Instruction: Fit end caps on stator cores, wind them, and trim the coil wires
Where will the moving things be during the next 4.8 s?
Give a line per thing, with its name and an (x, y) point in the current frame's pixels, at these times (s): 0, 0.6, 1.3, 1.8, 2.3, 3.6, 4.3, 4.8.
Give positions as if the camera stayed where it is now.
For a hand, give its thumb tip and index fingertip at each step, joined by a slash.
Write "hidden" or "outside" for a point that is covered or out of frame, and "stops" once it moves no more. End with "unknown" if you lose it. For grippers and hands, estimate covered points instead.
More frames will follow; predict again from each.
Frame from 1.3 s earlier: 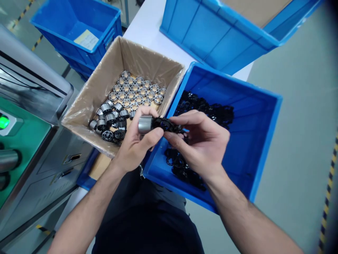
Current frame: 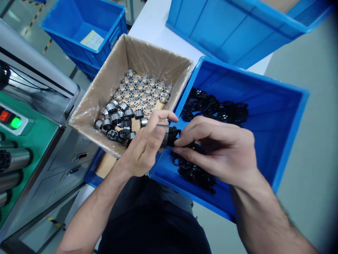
silver stator core: (163, 134) (164, 132) (160, 132) (162, 129) (157, 122) (166, 138) (138, 126) hidden
bunch of black plastic end caps: (175, 136) (180, 138) (174, 136) (186, 132) (173, 135) (174, 141) (183, 121) (173, 128)
left hand: (163, 128)/(177, 124) (164, 132)/(176, 117) (162, 127)/(174, 118) (164, 126)/(174, 125) (160, 114)/(166, 111) (170, 126)/(183, 127) (144, 134)/(142, 119) (141, 98)/(164, 117)
right hand: (169, 148)/(174, 151) (167, 151)/(171, 141) (165, 147)/(166, 130) (174, 140)/(177, 123) (172, 135)/(177, 124) (175, 136)/(169, 140) (175, 125)/(177, 113) (168, 142)/(170, 119)

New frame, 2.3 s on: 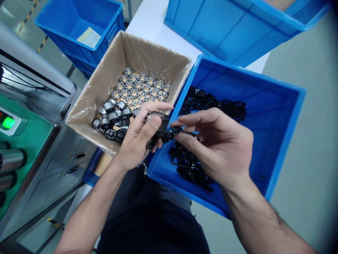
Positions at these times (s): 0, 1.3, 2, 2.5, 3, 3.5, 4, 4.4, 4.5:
silver stator core: (155, 121) (164, 138) (136, 125) hidden hidden hidden hidden hidden hidden
silver stator core: hidden hidden hidden (148, 126) (154, 131) (155, 136) (158, 140) (146, 133) (150, 137)
bunch of black plastic end caps: (171, 134) (172, 141) (182, 120) (172, 127) (163, 132) (162, 137) (165, 141) hidden hidden
left hand: (158, 113)/(165, 110) (169, 125)/(182, 127) (142, 134)/(140, 118) (139, 96)/(162, 116) (158, 120)/(164, 124) (158, 118)/(165, 125) (163, 123)/(172, 125) (151, 107)/(153, 128) (154, 110)/(157, 131)
right hand: (171, 134)/(175, 123) (173, 135)/(167, 140) (174, 124)/(176, 112) (166, 141)/(168, 118) (158, 143)/(161, 130) (156, 150)/(160, 138) (157, 154)/(160, 140) (181, 134)/(181, 131) (178, 149)/(178, 144)

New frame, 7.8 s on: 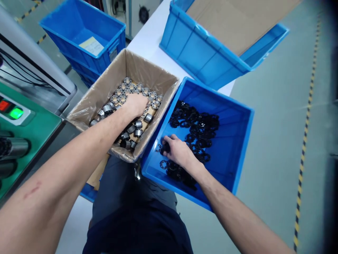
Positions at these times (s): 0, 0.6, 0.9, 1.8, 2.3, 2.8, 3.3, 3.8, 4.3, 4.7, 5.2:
silver stator core: hidden (144, 93) (149, 119) (151, 124) (155, 129) (155, 130) (142, 126) (151, 122) (158, 130) (149, 124) (146, 120)
silver stator core: hidden (148, 108) (147, 134) (149, 139) hidden hidden hidden (149, 137) (141, 131) (136, 128) (130, 124)
bunch of black plastic end caps: (165, 147) (184, 132) (178, 123) (169, 128) (164, 132) (165, 132) (183, 128) (169, 132) (168, 133) (182, 132) (165, 143)
left hand: (141, 111)/(144, 110) (147, 106)/(150, 98) (161, 106)/(155, 111) (151, 115)/(158, 120) (154, 117)/(168, 116) (155, 118)/(166, 114) (142, 106)/(148, 121) (154, 109)/(157, 114) (160, 118)/(166, 121) (161, 125)/(159, 117) (142, 126)/(137, 116)
right hand: (165, 152)/(162, 144) (173, 131)/(175, 127) (170, 121)/(164, 109) (156, 138)/(163, 114) (150, 142)/(160, 123) (152, 143)/(160, 125) (167, 130)/(175, 114) (165, 128)/(162, 116) (166, 125)/(164, 129) (168, 124)/(170, 123) (163, 147)/(161, 141)

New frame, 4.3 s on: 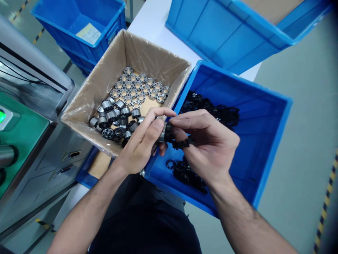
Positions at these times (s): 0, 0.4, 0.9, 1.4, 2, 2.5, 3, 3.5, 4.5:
silver stator core: (163, 132) (152, 124) (148, 118) hidden hidden hidden hidden hidden hidden
silver stator core: (142, 133) (136, 128) (129, 123) (145, 129) (148, 129) (156, 132) (153, 125) (157, 131) (154, 129)
bunch of black plastic end caps: (176, 137) (194, 134) (172, 141) (156, 138) (163, 141) (182, 136) (169, 137) (165, 131) hidden
left hand: (165, 117)/(172, 119) (166, 126)/(164, 114) (143, 126)/(137, 114) (136, 102)/(165, 116) (148, 123)/(163, 117) (150, 114)/(162, 125) (159, 111)/(162, 117) (158, 118)/(167, 118) (169, 128)/(168, 112)
right hand: (172, 127)/(170, 131) (175, 123)/(178, 123) (169, 145)/(166, 139) (151, 140)/(150, 124) (155, 144)/(155, 124) (164, 130)/(161, 116) (167, 133)/(167, 128) (166, 127)/(161, 124) (162, 125)/(157, 123)

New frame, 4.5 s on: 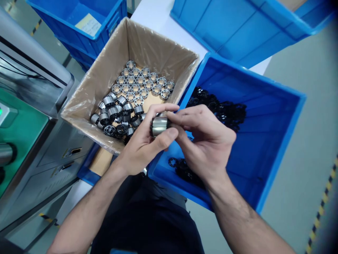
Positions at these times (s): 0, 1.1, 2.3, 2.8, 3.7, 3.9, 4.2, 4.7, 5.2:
silver stator core: hidden hidden (162, 128) (165, 129) (144, 122) (153, 127) (166, 125) (170, 129) (168, 129)
silver stator core: hidden hidden (159, 145) (161, 145) (148, 136) (154, 139) (163, 143) stops
bunch of black plastic end caps: hidden (187, 137) (172, 124) (178, 124) (200, 117) (191, 130) (183, 131) (179, 130) (177, 130)
right hand: (169, 122)/(165, 119) (187, 140)/(182, 137) (172, 124)/(173, 121) (177, 126)/(171, 132) (188, 125)/(198, 110) (188, 127)/(190, 113) (182, 126)/(183, 119) (181, 125)/(180, 128) (180, 124)/(176, 133)

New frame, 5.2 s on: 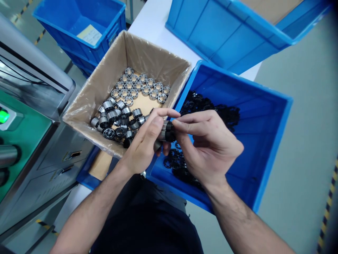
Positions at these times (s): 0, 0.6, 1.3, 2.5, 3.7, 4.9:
silver stator core: (158, 145) hidden hidden (151, 131) (153, 129) (150, 124)
bunch of black plastic end caps: hidden (178, 134) (189, 128) (190, 129) (159, 130) (168, 125)
left hand: (162, 113)/(179, 118) (142, 126)/(133, 109) (143, 110)/(138, 106) (148, 111)/(158, 130) (153, 115)/(163, 119) (150, 109)/(159, 122)
right hand: (174, 126)/(169, 134) (177, 137)/(173, 128) (181, 131)/(184, 121) (184, 127)/(180, 121) (160, 126)/(155, 131) (166, 119)/(166, 115)

